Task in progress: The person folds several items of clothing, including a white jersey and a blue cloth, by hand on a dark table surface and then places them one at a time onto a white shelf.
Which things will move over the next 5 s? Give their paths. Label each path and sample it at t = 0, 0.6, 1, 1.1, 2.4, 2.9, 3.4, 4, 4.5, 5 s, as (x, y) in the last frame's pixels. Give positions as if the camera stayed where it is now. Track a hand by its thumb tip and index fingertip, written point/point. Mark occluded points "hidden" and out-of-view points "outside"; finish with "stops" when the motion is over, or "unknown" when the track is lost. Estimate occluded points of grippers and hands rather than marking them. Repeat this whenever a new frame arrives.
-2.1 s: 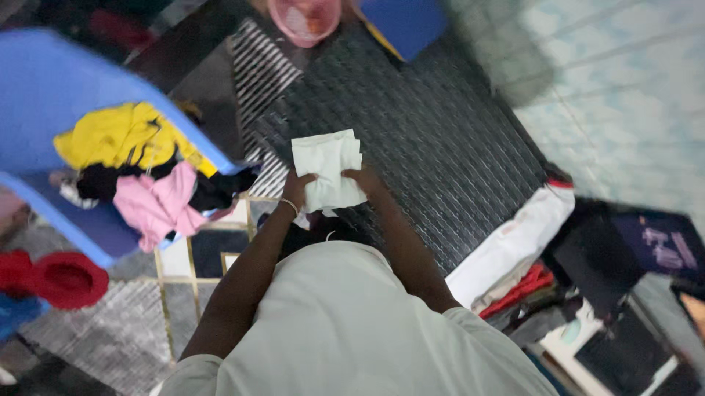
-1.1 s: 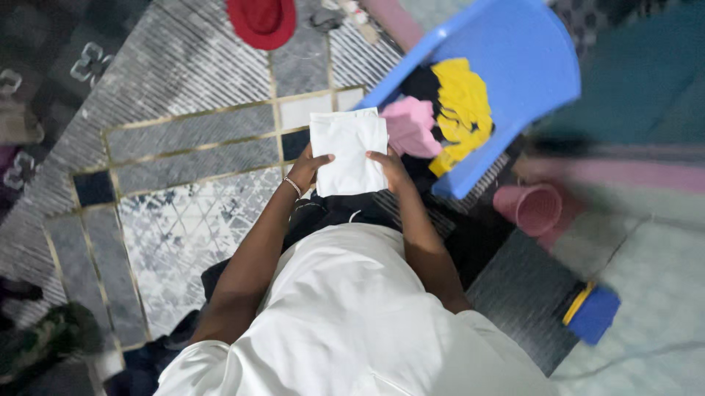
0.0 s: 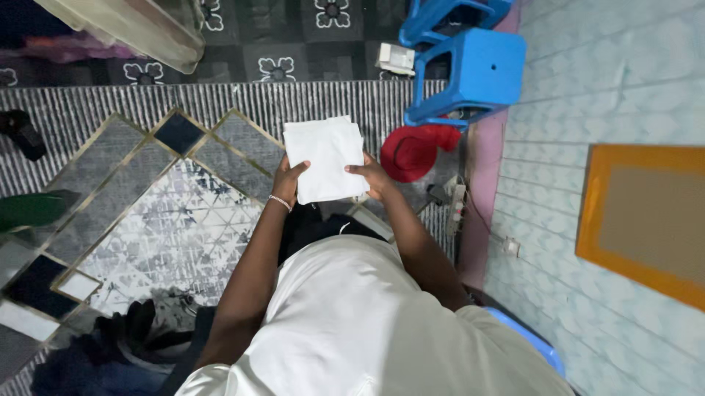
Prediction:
folded white cloth: (325, 160) outside outside outside hidden outside outside outside outside outside
left hand: (309, 162)/(304, 148) (311, 2)/outside outside outside outside outside outside outside outside outside
right hand: (345, 169)/(345, 151) (343, 10)/outside outside outside outside outside outside outside outside outside

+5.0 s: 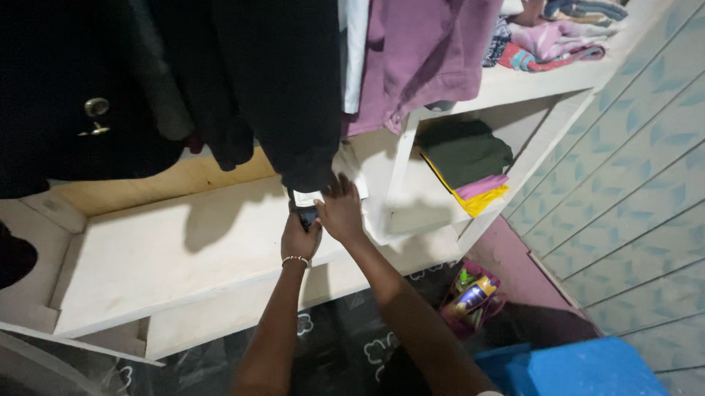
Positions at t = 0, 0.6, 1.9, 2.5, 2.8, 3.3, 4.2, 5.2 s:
left hand: (319, 220)/(299, 207) (320, 227)/(306, 214) outside unknown
right hand: (317, 201)/(321, 177) (322, 232)/(328, 204) unknown

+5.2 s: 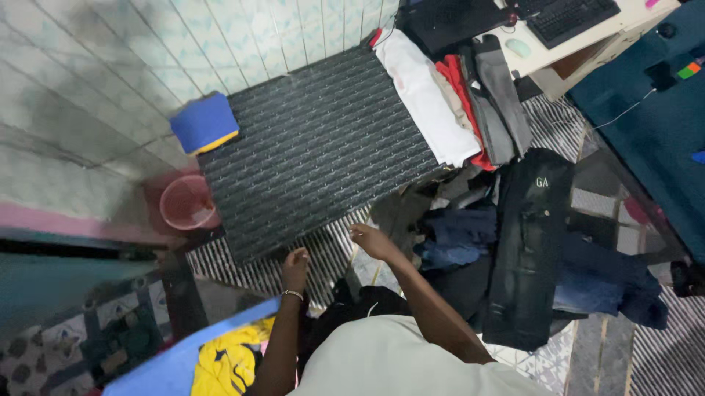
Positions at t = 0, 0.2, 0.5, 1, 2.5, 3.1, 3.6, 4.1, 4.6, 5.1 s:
folded blue cloth with yellow layer: (205, 123) (205, 123) (205, 123) (205, 123) (278, 156) (299, 174) (297, 177) (302, 177) (304, 181) (287, 264)
left hand: (307, 248)/(306, 242) (301, 227)/(300, 222) (296, 204)/(291, 202) (294, 199)/(270, 176) (290, 196)/(270, 179) (295, 182)/(279, 179) (299, 182)/(283, 184) (305, 179)/(303, 183) (301, 185)/(299, 185) (290, 275)/(279, 272)
right hand: (351, 235)/(350, 227) (343, 214)/(342, 205) (327, 179)/(326, 175) (277, 148)/(280, 153) (291, 166)/(299, 171) (316, 180)/(324, 180) (306, 161)/(312, 149) (311, 166)/(313, 151) (308, 167)/(304, 172) (287, 254)/(274, 253)

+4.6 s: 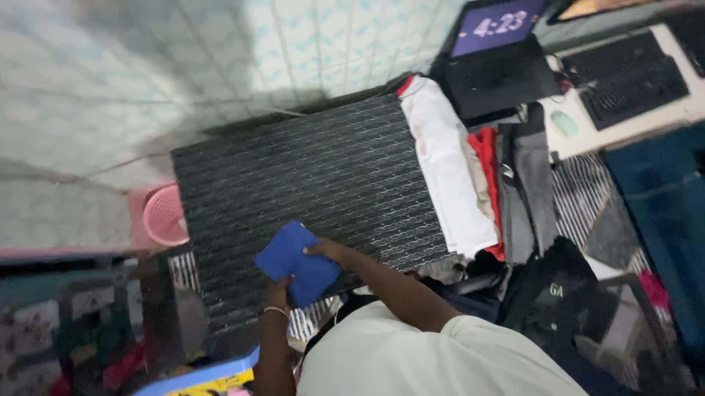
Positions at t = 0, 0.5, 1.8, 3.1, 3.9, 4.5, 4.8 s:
folded blue cloth with yellow layer: (297, 262) (258, 373) outside outside outside outside hidden
left hand: (293, 272)/(292, 262) (263, 382)/(252, 366) outside outside outside outside outside
right hand: (304, 253)/(299, 250) (262, 367)/(250, 350) outside outside outside outside outside

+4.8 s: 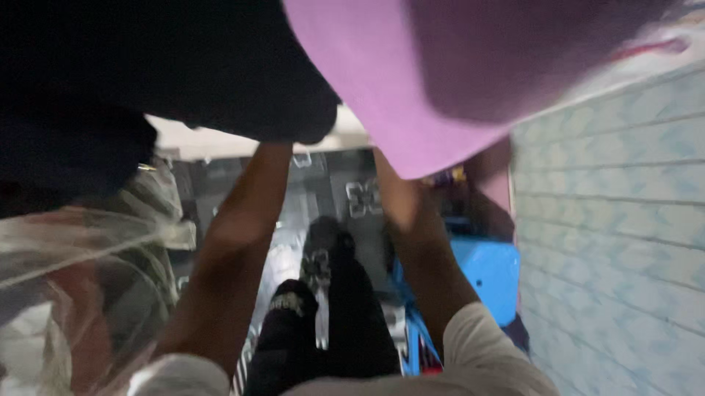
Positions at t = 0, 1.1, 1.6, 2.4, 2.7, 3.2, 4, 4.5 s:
left hand: (305, 88)/(294, 63) (349, 296)/(356, 285) outside outside outside outside outside outside
right hand: (346, 117)/(349, 109) (407, 343)/(408, 330) outside outside outside outside outside outside

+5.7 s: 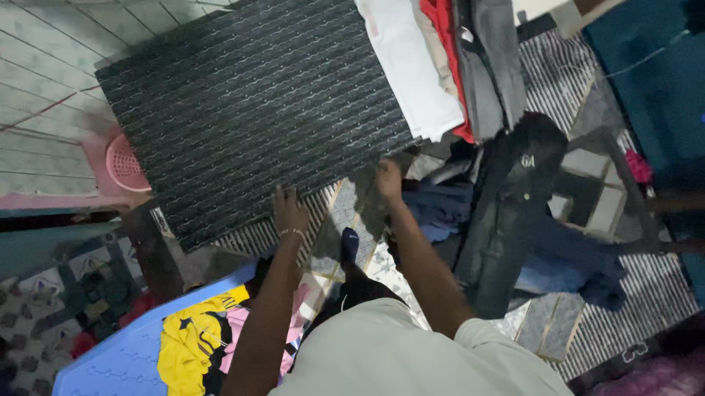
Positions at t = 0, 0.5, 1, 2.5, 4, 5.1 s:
white jersey with red trim: (410, 61) (410, 61) (410, 61) (365, 112) (268, 146) (277, 186)
left hand: (303, 203)/(296, 190) (301, 185)/(293, 153) (300, 180)/(289, 140) (299, 174)/(291, 137) (236, 158)/(239, 156) (204, 168)/(202, 160)
right hand: (378, 163)/(383, 154) (377, 136)/(399, 114) (374, 130)/(390, 110) (386, 80)/(389, 81) (247, 163)/(243, 162) (297, 148)/(290, 145)

